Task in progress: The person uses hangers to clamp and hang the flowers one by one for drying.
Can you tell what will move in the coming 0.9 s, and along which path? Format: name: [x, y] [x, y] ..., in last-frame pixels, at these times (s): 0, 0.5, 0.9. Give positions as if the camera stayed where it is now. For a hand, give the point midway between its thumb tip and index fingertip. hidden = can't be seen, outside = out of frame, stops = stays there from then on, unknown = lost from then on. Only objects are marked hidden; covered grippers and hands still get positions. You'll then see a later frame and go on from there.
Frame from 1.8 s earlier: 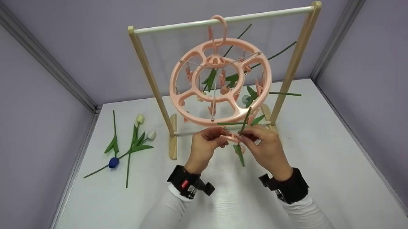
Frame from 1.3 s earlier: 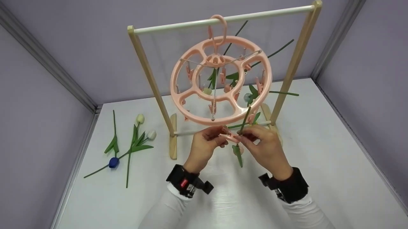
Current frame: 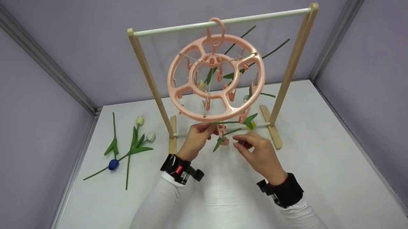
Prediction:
right hand: [233, 142] [240, 142] [243, 143]

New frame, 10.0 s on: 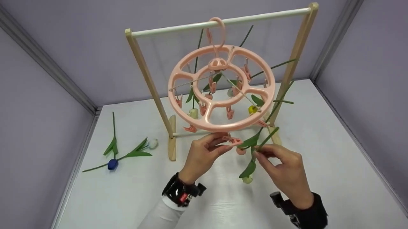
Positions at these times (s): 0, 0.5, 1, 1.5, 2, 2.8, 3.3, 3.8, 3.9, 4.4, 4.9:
pink round clip hanger: hidden [221, 84] [222, 83] [219, 83] [219, 82] [218, 80] [216, 78] stops
cream tulip: hidden [259, 147] [254, 139] [244, 136] [241, 135] [240, 134] [229, 131] stops

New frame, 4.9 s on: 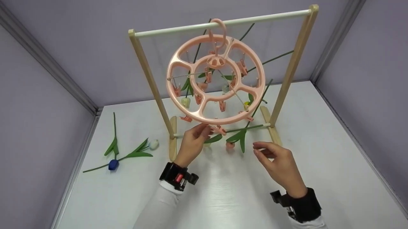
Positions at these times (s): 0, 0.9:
left hand: [212, 124] [153, 150]
right hand: [254, 147] [256, 160]

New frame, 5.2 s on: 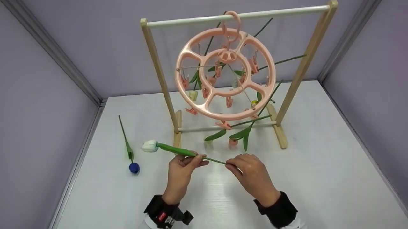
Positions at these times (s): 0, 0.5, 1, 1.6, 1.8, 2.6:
white and light blue tulip: [194, 155] [207, 153] [211, 157] [227, 160] [226, 157] [237, 147]
left hand: [201, 154] [211, 162] [212, 156] [226, 162] [225, 157] [192, 108]
right hand: [227, 164] [241, 155] [245, 153] [231, 157] [227, 156] [234, 146]

